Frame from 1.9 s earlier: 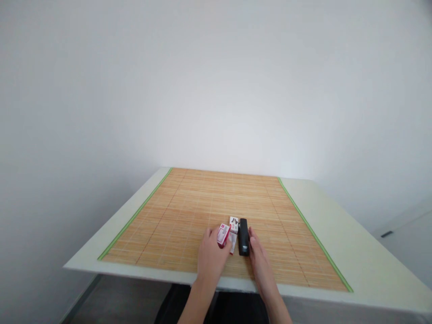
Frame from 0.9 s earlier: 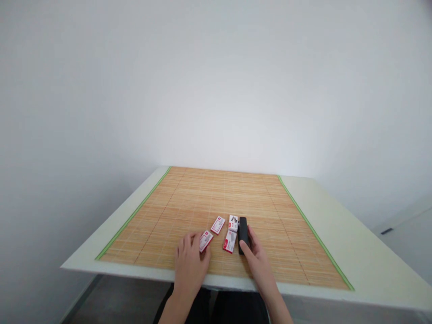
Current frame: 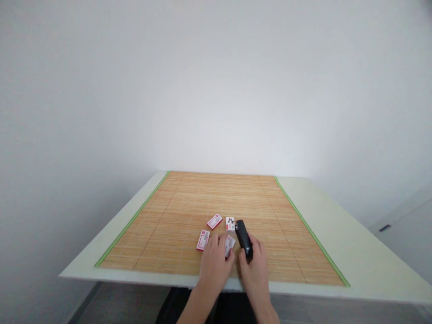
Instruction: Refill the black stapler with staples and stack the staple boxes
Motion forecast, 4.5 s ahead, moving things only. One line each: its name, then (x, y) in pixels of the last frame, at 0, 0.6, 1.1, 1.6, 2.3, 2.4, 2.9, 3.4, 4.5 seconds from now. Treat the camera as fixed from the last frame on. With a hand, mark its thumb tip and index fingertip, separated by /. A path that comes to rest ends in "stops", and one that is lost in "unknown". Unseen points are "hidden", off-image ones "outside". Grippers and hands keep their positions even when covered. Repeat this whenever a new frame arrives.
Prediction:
black stapler: (244, 239) (238, 239) (230, 235) (247, 239) stops
red and white staple box: (229, 245) (228, 255) (228, 254) (228, 254) (225, 257) (223, 258) (236, 260) (235, 259) (229, 260)
left hand: (229, 250)/(231, 238) (227, 253)/(231, 240) (224, 255)/(230, 244) (225, 254)/(230, 241) (226, 265)/(226, 246) (222, 266)/(225, 252) (235, 270)/(237, 253) (225, 266)/(226, 256) (229, 261)/(228, 241)
right hand: (245, 249)/(247, 235) (247, 247)/(241, 233) (227, 237)/(227, 230) (274, 239)/(273, 235) (241, 253)/(240, 256) (240, 254)/(239, 260) (253, 258)/(250, 265) (245, 267)/(240, 253) (223, 233)/(225, 236)

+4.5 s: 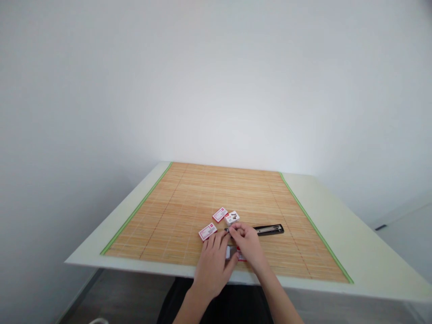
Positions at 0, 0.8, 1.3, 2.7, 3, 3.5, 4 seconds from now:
black stapler: (259, 231) (259, 231) (259, 231) (248, 230) (236, 229) (249, 232) (250, 237)
left hand: (235, 254)/(235, 235) (226, 262)/(230, 253) (227, 263)/(231, 249) (234, 252)/(233, 235) (234, 253)/(234, 236) (236, 264)/(240, 242) (232, 256)/(231, 238)
right hand: (230, 227)/(231, 230) (235, 256)/(232, 260) (252, 258)/(249, 247) (261, 226)/(258, 220) (237, 231)/(233, 227) (249, 232)/(249, 229) (249, 234)/(249, 229)

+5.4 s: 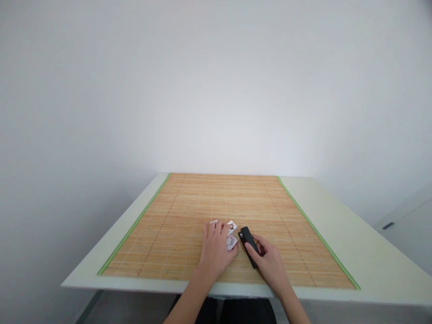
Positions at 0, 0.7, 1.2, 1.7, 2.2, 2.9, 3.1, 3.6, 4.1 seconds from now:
black stapler: (250, 247) (250, 246) (250, 246) (250, 246) (250, 246) (215, 248) (199, 245) (187, 241) (186, 240)
red and white staple box: (214, 223) (204, 220) (203, 219) (184, 222) (179, 222) (172, 222) (170, 222) (166, 225) (165, 225)
red and white staple box: (232, 243) (223, 238) (221, 239) (198, 237) (193, 236) (180, 239) (178, 242) stops
white staple box with black picture: (232, 227) (219, 226) (219, 225) (196, 226) (189, 225) (176, 227) stops
left hand: (236, 243)/(234, 228) (226, 236)/(218, 219) (223, 237)/(221, 222) (201, 236)/(197, 221) (195, 231)/(189, 220) (183, 233)/(179, 221) (173, 231)/(173, 223) (171, 235)/(168, 227) (167, 236)/(166, 228)
right hand: (249, 243)/(249, 237) (249, 244)/(249, 238) (249, 244)/(249, 237) (250, 245)/(249, 237) (250, 244)/(250, 236) (214, 269)/(214, 250) (197, 266)/(203, 241) (184, 261)/(192, 238) (183, 261)/(191, 238)

